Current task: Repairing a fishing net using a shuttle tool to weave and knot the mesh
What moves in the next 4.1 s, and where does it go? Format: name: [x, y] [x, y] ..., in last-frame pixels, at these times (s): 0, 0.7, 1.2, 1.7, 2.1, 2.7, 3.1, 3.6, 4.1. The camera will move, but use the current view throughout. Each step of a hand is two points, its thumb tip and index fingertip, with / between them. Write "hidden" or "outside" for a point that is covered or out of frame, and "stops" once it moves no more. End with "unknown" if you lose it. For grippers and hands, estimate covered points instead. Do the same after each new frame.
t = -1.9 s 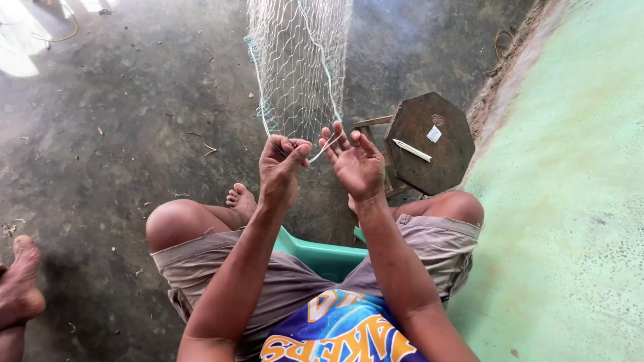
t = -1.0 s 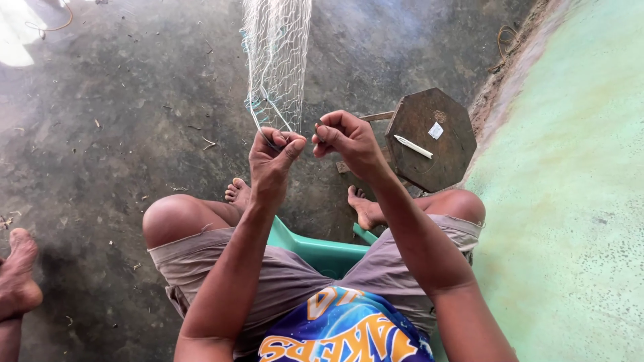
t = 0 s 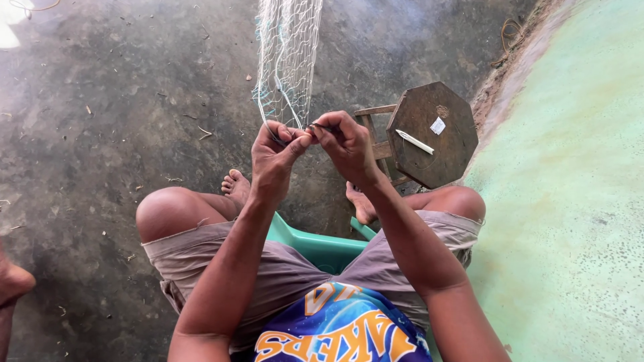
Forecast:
white fishing net: [287, 66] [285, 67] [287, 68] [285, 68] [275, 60] [296, 53] [303, 56] [296, 54] [283, 54]
small razor blade: [316, 126] [316, 126] [316, 127] [317, 125] [341, 128] [340, 125] [340, 124] [339, 122] [314, 119]
left hand: [307, 136]/[286, 136] [308, 137]/[287, 136] [308, 137]/[287, 137] [309, 137]/[287, 138] [282, 130]/[267, 133] [281, 132]/[267, 132] [286, 130]/[269, 133] [297, 136]/[278, 136] [301, 133]/[281, 136]
right hand: [319, 128]/[319, 127] [318, 126]/[318, 127] [320, 128]/[322, 129] [320, 126]/[321, 126] [346, 127]/[343, 125] [352, 119]/[348, 119] [358, 129]/[355, 127] [341, 124]/[337, 122] [313, 126]/[312, 120]

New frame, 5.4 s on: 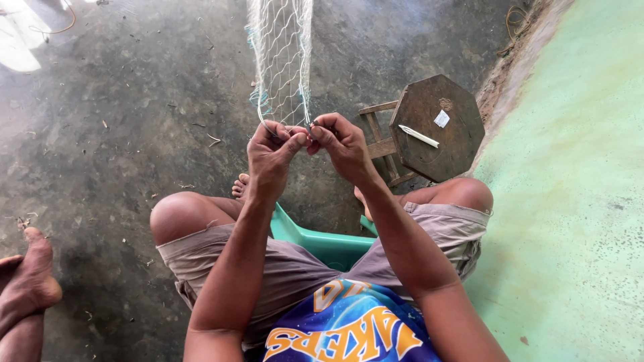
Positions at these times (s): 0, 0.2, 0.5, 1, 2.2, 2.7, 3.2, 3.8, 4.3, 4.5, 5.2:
white fishing net: [282, 64] [282, 66] [280, 67] [283, 67] [282, 67] [283, 65] [280, 66] [269, 63] [264, 35] [277, 24] [264, 60]
small razor blade: [313, 126] [313, 125] [313, 126] [312, 124] [313, 123] [312, 121] [312, 121] [342, 132] [429, 144] [434, 133] [423, 124]
left hand: [304, 134]/[286, 137] [305, 133]/[287, 136] [304, 133]/[287, 136] [304, 135]/[286, 137] [307, 136]/[289, 138] [306, 134]/[288, 137] [305, 134]/[288, 137] [289, 126]/[271, 131] [255, 117]/[245, 122] [263, 116]/[253, 121] [252, 110]/[252, 115]
right hand: [314, 127]/[312, 129] [314, 128]/[312, 129] [313, 127]/[310, 130] [315, 126]/[311, 130] [316, 125]/[311, 129] [314, 124]/[310, 127] [314, 124]/[310, 127] [343, 133]/[349, 120] [435, 145]/[433, 140] [441, 132]/[439, 129] [347, 245]/[344, 235]

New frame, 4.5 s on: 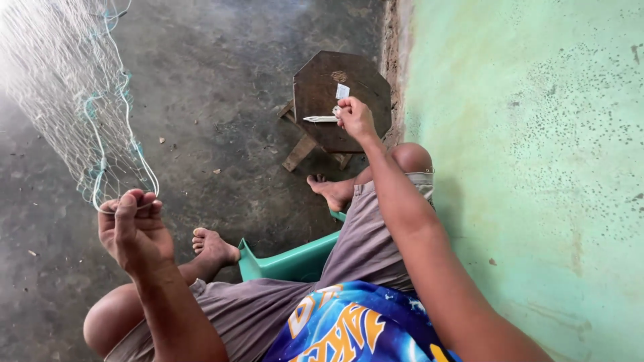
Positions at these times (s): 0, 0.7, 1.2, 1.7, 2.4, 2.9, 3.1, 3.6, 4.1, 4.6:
white fishing net: [86, 106] [106, 141] [87, 139] [64, 128] [12, 126] [66, 123] [82, 122] [102, 112] [108, 115] [105, 116]
white netting shuttle: [324, 119] [324, 119] [324, 119] [316, 115] [318, 114] [275, 147] [234, 187] [189, 201] [183, 197] [183, 199]
small razor blade: [337, 111] [324, 109] stops
left hand: [130, 196]/[121, 207] [123, 192]/[127, 197] [117, 208]/[117, 211] [130, 224]/[126, 220] [48, 250]/[28, 270] [128, 233]/[119, 234] [152, 229]/[143, 228] [164, 214]/[158, 216] [165, 209]/[161, 210] [179, 208]/[172, 210]
right hand: [340, 109]/[337, 106] [267, 280]/[258, 272] [287, 117]/[282, 114] [320, 123]/[319, 111] [317, 112]/[318, 108] [279, 149]/[277, 143] [246, 189]/[240, 180] [205, 203]/[199, 195] [196, 198]/[192, 193] [197, 193]/[192, 181]

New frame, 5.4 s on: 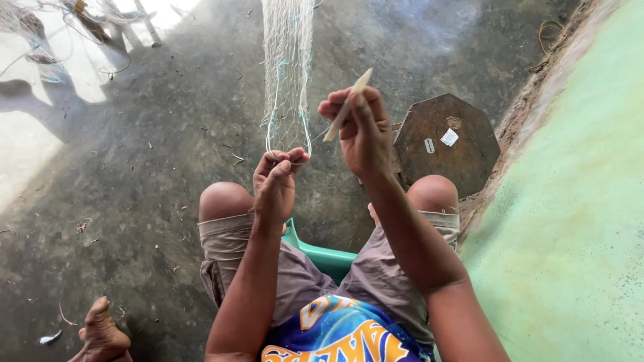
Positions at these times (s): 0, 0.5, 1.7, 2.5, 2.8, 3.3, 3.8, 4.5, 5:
white netting shuttle: [348, 105] [320, 179] [318, 154] [339, 164] [304, 193] [329, 149] [382, 123] [397, 104] [412, 112]
left hand: [286, 163]/[284, 159] [257, 154]/[286, 156] [297, 162]/[293, 156] [288, 159]/[284, 158] [287, 160]/[284, 159] [291, 161]/[287, 161] [289, 154]/[285, 155] stops
right hand: [359, 97]/[350, 94] [300, 176]/[290, 170] [305, 162]/[303, 159] [342, 148]/[333, 143] [303, 181]/[297, 177] [317, 150]/[308, 156] [387, 109]/[369, 111] [406, 83]/[385, 92] [418, 100]/[399, 105]

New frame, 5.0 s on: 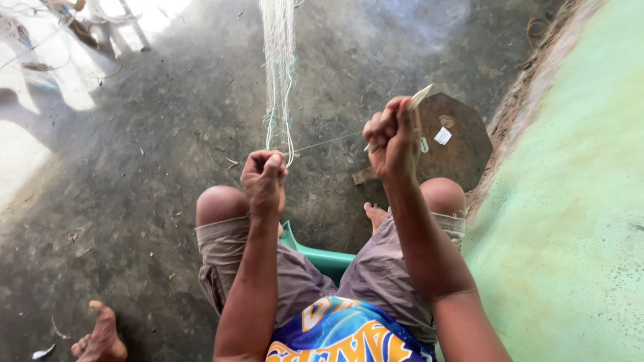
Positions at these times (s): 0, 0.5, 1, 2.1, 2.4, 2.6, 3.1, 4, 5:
white fishing net: [279, 76] [258, 73] [262, 86] [258, 80] [254, 81] [251, 81] [264, 73] [254, 76] [269, 75]
white netting shuttle: [404, 113] [372, 145] [280, 255] [291, 156] [273, 150] [269, 161] [252, 189] [278, 153] [254, 167]
left hand: [279, 155]/[274, 157] [244, 161]/[242, 159] [251, 166]/[259, 180] [257, 166]/[257, 169] [255, 168]/[255, 168] [252, 166]/[253, 167] [260, 166]/[261, 166] [253, 158]/[253, 160] [266, 164]/[267, 160]
right hand: [411, 101]/[392, 107] [373, 138]/[357, 135] [270, 263]/[260, 254] [292, 155]/[292, 142] [277, 147]/[286, 139] [270, 155]/[280, 147] [256, 184]/[253, 177] [286, 160]/[285, 156] [246, 180]/[254, 148]

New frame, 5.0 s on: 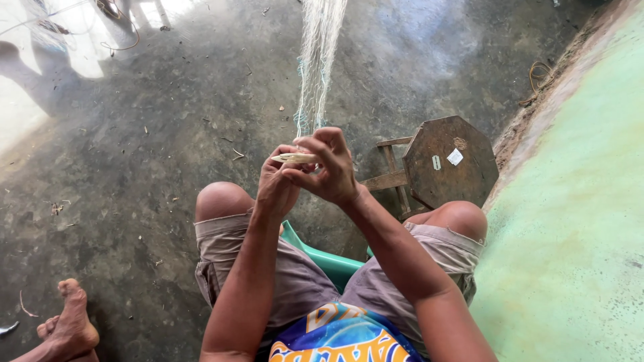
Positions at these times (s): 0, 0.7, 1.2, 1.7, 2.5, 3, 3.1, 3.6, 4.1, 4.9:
white fishing net: [317, 70] [308, 81] [313, 89] [308, 96] [303, 93] [307, 83] [308, 83] [306, 86] [302, 94] [308, 96]
white netting shuttle: [296, 158] [357, 199] [366, 159] [350, 167] [354, 155] [355, 154] [357, 153] [360, 145] [404, 119] [436, 109]
left hand: [299, 158]/[298, 155] [300, 156]/[299, 157] [307, 158]/[298, 151] [303, 151]/[291, 150] [284, 149]/[283, 147] [292, 154]/[285, 144] [293, 155]/[288, 143] [305, 154]/[293, 144] [306, 154]/[292, 144] [314, 161]/[303, 153]
right hand: [285, 170]/[299, 139] [356, 201]/[336, 195] [371, 155]/[356, 153] [350, 165]/[338, 165] [355, 147]/[342, 148] [356, 147]/[343, 147] [358, 146]/[345, 146] [359, 146]/[345, 145] [407, 118]/[388, 116] [441, 113]/[421, 114]

